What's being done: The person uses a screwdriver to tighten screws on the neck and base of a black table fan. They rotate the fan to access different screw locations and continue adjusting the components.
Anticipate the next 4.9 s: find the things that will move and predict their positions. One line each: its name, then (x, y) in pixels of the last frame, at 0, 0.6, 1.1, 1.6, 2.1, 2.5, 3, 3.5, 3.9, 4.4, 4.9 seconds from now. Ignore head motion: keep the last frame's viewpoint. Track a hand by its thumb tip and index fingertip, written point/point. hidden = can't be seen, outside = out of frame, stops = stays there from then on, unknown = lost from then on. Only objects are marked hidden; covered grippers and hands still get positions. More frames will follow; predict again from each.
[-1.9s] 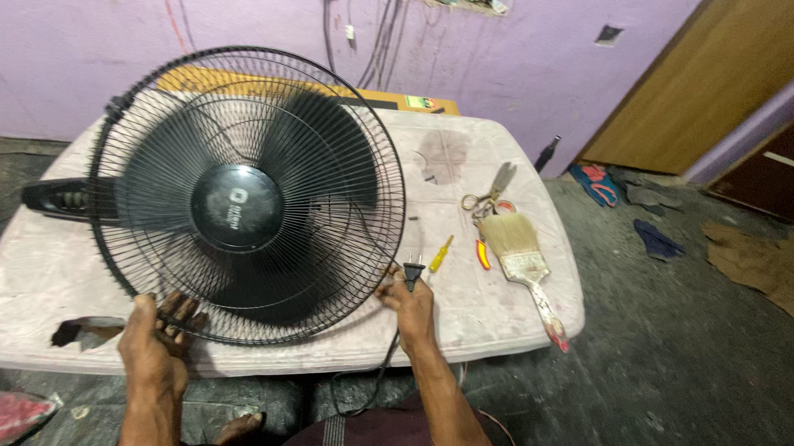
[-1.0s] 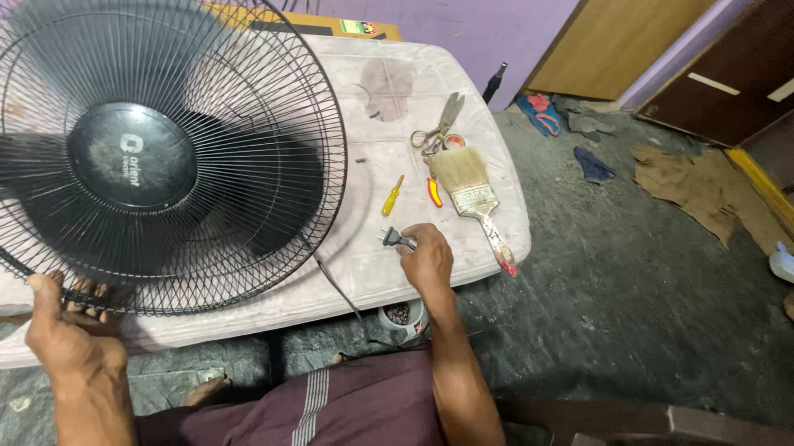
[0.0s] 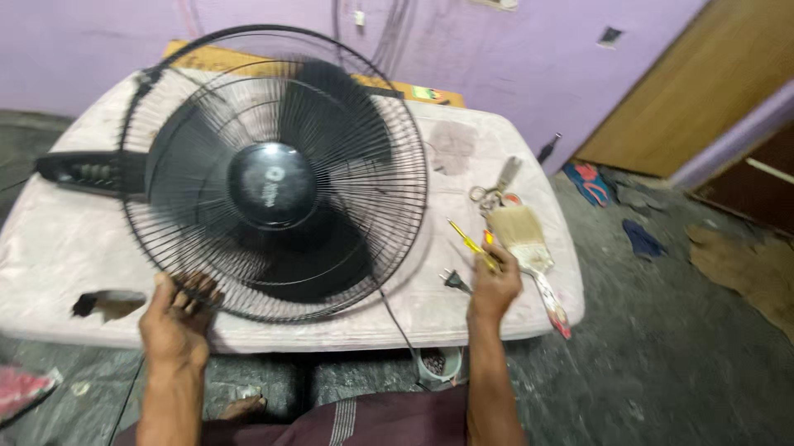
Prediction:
black table fan: (263, 182) (274, 179) (302, 179) (318, 182) (318, 169) (330, 182) stops
yellow screwdriver: (474, 245) (440, 252) (452, 237) (398, 252) (435, 219) (402, 272) (313, 310) (317, 290) (312, 290) (309, 290) (302, 282)
left hand: (157, 276)/(187, 276) (187, 284)/(177, 265) (299, 304)/(265, 292) (325, 305)/(303, 305) (227, 309)/(193, 311) (303, 353)/(253, 343) (255, 246)/(253, 228) (261, 230)/(270, 230) (267, 233)/(270, 231) stops
right hand: (479, 254)/(489, 245) (432, 270)/(433, 263) (448, 241)/(441, 229) (389, 260)/(378, 259) (432, 226)/(421, 226) (398, 273)/(399, 261) (320, 326)/(320, 306) (321, 302)/(323, 284) (320, 300)/(318, 285) (307, 299)/(313, 284) (316, 292)/(292, 291)

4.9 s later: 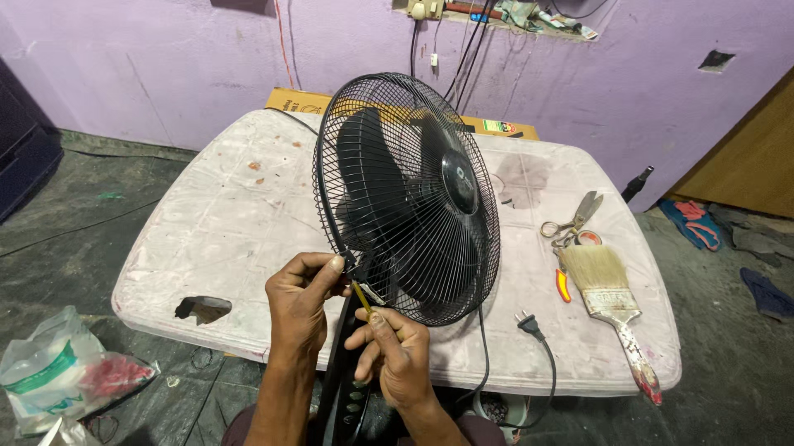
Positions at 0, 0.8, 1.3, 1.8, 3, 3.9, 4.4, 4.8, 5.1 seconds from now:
right hand: (378, 316)/(357, 313) (368, 316)/(349, 322) (360, 313)/(360, 305) (382, 309)/(351, 327) (380, 306)/(350, 318) (381, 311)/(353, 321) (358, 317)/(370, 300) (364, 315)/(354, 302) (355, 316)/(363, 295)

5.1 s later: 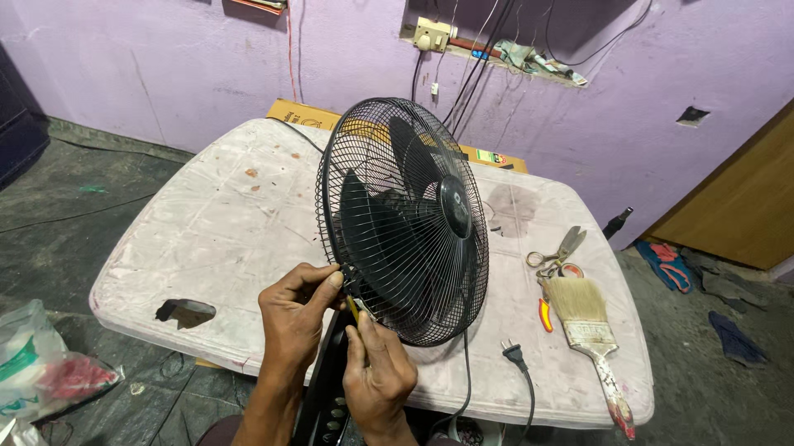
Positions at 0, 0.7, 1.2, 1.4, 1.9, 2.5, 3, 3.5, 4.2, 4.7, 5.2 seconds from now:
yellow screwdriver: (355, 312) (361, 321) (356, 317) (363, 329) (359, 322) (365, 333) (358, 320) (366, 335) (361, 324) (364, 331) (361, 323)
right hand: (351, 330)/(363, 309) (354, 331)/(362, 326) (360, 330)/(355, 321) (355, 331)/(361, 318) (373, 330)/(367, 319) (348, 333)/(361, 327) (366, 331)/(368, 324) (353, 333)/(373, 330) (359, 332)/(368, 325) (349, 329)/(369, 327) (363, 331)/(371, 326)

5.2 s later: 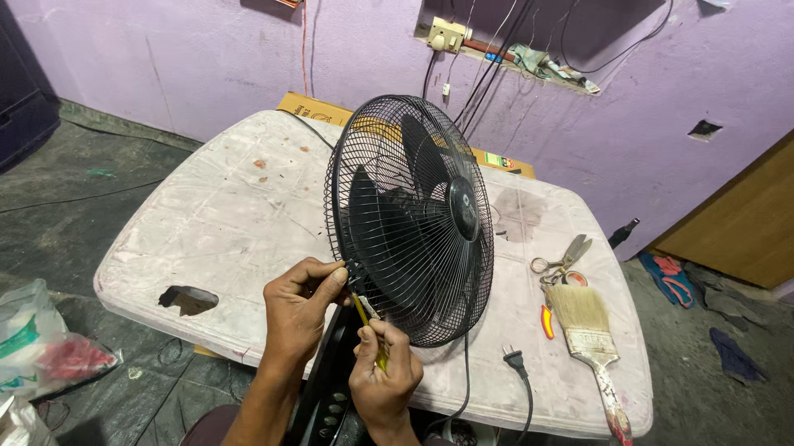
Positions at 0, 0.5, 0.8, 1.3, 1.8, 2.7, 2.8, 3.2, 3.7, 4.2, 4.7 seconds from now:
yellow screwdriver: (365, 320) (370, 332) (365, 320) (366, 325) (366, 328) (363, 327) (364, 326) (389, 331) (392, 345) (385, 342) (397, 327)
left hand: (342, 273)/(346, 268) (343, 273)/(347, 267) (343, 272)/(347, 266) (342, 272)/(346, 267) (341, 272)/(346, 265) (332, 269)/(340, 262) (332, 271)/(340, 263) (342, 282)/(345, 271) (373, 303)/(360, 308) (358, 294)/(360, 296) (359, 288)/(361, 290)
right hand: (366, 328)/(374, 323) (355, 330)/(377, 327) (371, 330)/(379, 317) (355, 328)/(367, 323) (360, 330)/(371, 325) (350, 328)/(376, 324) (350, 330)/(376, 326) (395, 335)/(398, 328) (385, 345)/(393, 340) (384, 346)/(389, 339) (397, 344)/(404, 336)

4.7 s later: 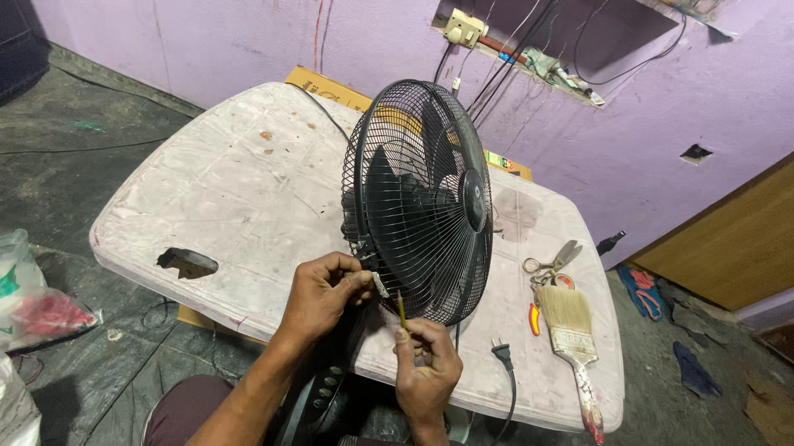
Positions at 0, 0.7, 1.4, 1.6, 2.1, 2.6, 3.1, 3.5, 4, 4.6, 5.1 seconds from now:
left hand: (367, 272)/(369, 275) (368, 271)/(359, 267) (372, 272)/(363, 281) (368, 274)/(362, 281) (370, 271)/(363, 278) (374, 284)/(369, 286) (381, 288)/(365, 290) (389, 300)/(371, 304) (383, 283)/(374, 301) (382, 276)/(375, 299) (387, 290)/(377, 300)

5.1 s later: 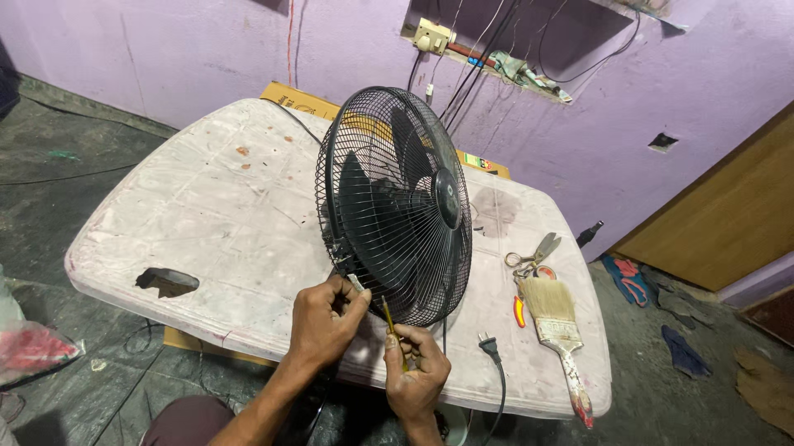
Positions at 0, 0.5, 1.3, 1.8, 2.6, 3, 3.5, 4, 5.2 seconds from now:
yellow screwdriver: (390, 322) (392, 323) (395, 326) (396, 322) (396, 323) (395, 330) (355, 309) stops
left hand: (366, 292)/(357, 303) (365, 292)/(356, 304) (352, 273)/(346, 298) (363, 289)/(353, 299) (366, 295)/(359, 304) (365, 296)/(354, 303) (327, 252)/(330, 243) stops
right hand: (391, 338)/(396, 328) (395, 340)/(399, 330) (397, 344)/(402, 333) (397, 340)/(402, 331) (399, 339)/(402, 328) (393, 339)/(400, 328) (352, 318)/(359, 301) (353, 315)/(356, 298) (342, 308)/(362, 307)

